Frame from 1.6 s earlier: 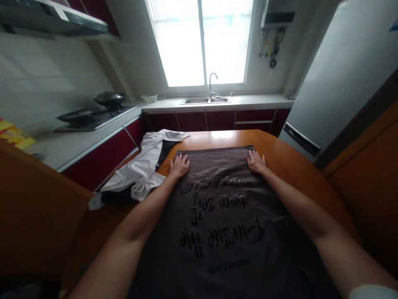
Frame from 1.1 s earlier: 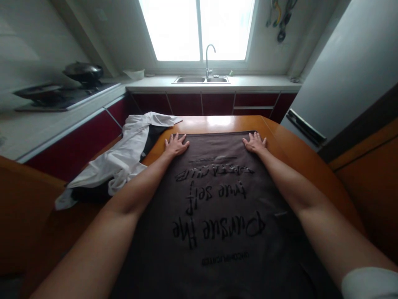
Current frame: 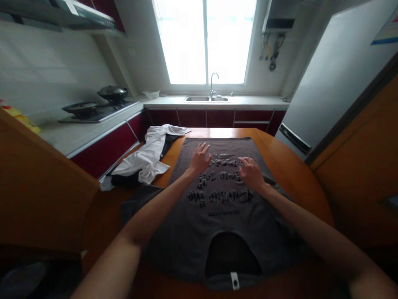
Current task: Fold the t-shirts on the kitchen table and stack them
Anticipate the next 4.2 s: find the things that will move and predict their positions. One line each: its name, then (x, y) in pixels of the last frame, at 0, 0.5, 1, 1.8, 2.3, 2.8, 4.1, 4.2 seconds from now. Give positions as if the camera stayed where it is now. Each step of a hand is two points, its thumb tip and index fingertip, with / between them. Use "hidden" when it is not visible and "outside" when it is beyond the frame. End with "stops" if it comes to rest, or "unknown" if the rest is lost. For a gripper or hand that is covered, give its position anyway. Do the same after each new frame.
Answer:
left hand: (211, 157)/(211, 149) (209, 213)/(215, 207) (212, 208)/(218, 204) (224, 242)/(227, 214) (225, 245)/(227, 214) (215, 220)/(220, 209) (217, 228)/(217, 205) (220, 233)/(220, 208)
right hand: (241, 170)/(237, 161) (273, 214)/(272, 210) unknown

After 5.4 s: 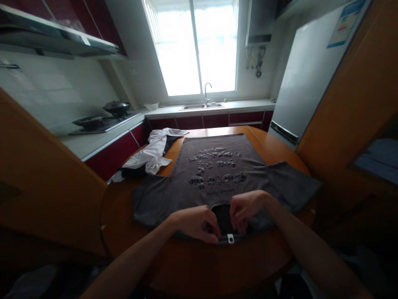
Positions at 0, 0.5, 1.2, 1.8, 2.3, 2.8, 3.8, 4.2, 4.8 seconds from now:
left hand: (216, 240)/(219, 239) (214, 199)/(211, 182) (186, 179)/(185, 171) (147, 197)/(130, 191) (131, 185)/(130, 177) (186, 174)/(188, 166) (179, 176)/(184, 170) (182, 176)/(185, 172) (185, 175)/(186, 168)
right hand: (231, 224)/(235, 230) (224, 184)/(226, 173) (229, 181)/(229, 176) (228, 181)/(227, 177) (227, 182)/(225, 178) (227, 183)/(224, 179) (205, 212)/(196, 199) stops

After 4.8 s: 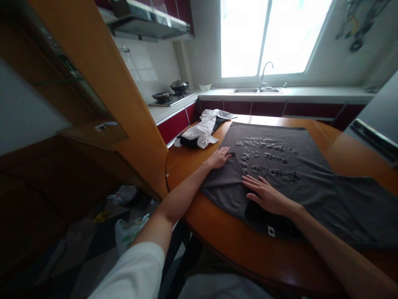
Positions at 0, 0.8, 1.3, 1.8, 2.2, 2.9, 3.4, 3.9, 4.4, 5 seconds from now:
left hand: (229, 155)/(230, 149) (236, 163)/(236, 154) (233, 157)/(231, 150) (237, 163)/(236, 154) (234, 158)/(230, 150) (244, 167)/(249, 159) (248, 173)/(248, 162) (247, 172)/(247, 162) (247, 172)/(247, 163) (251, 173)/(254, 164)
right hand: (247, 195)/(240, 181) (247, 194)/(240, 182) (246, 195)/(240, 182) (247, 196)/(240, 181) (247, 195)/(240, 181) (252, 185)/(244, 182) (323, 162)/(313, 159) outside (356, 170)/(354, 155) (338, 162)/(331, 161)

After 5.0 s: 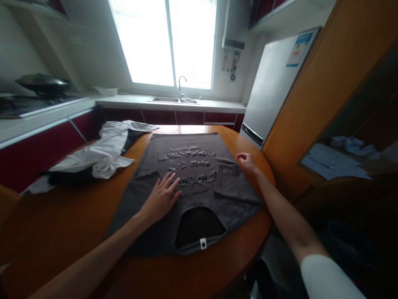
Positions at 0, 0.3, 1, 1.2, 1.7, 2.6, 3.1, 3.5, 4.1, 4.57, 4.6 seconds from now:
left hand: (180, 192)/(181, 181) (205, 236)/(217, 228) (213, 192)/(215, 193) (214, 187)/(215, 188) (217, 163)/(217, 162) (230, 175)/(229, 166) (165, 179)/(164, 173) (169, 186)/(164, 176) (171, 187)/(166, 177) (175, 190)/(174, 177) (176, 191)/(175, 177)
right hand: (238, 158)/(235, 158) (233, 164)/(232, 164) (233, 165)/(231, 164) (232, 164)/(231, 164) (232, 165)/(231, 164) (232, 165)/(231, 164) (232, 165)/(231, 165) (239, 162)/(235, 158) (222, 167)/(229, 160) (215, 171)/(219, 162) (214, 172)/(218, 163)

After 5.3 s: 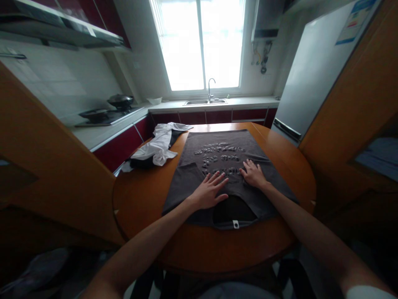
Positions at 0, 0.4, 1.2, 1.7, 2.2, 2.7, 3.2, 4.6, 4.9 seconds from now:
left hand: (228, 197)/(230, 180) (245, 212)/(249, 190) (287, 206)/(287, 188) (288, 207)/(286, 188) (287, 207)/(289, 192) (287, 206)/(289, 191) (287, 206)/(289, 192) (287, 207)/(291, 195) unknown
right hand: (240, 169)/(243, 163) (247, 158)/(246, 155) (271, 146)/(258, 156) (282, 140)/(267, 147) (281, 142)/(266, 148) (269, 150)/(258, 159) (278, 142)/(266, 147) (277, 142)/(267, 150) (275, 143)/(269, 149)

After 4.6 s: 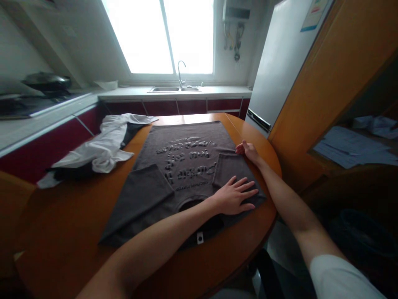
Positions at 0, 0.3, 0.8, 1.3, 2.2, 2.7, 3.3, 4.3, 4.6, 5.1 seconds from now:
right hand: (247, 136)/(238, 145) (245, 137)/(240, 144) (250, 137)/(246, 145) (248, 141)/(245, 145) (241, 197)/(239, 193) (250, 215)/(240, 216) (257, 204)/(248, 201) (255, 180)/(252, 177) (236, 146)/(236, 146) (227, 145)/(228, 145)

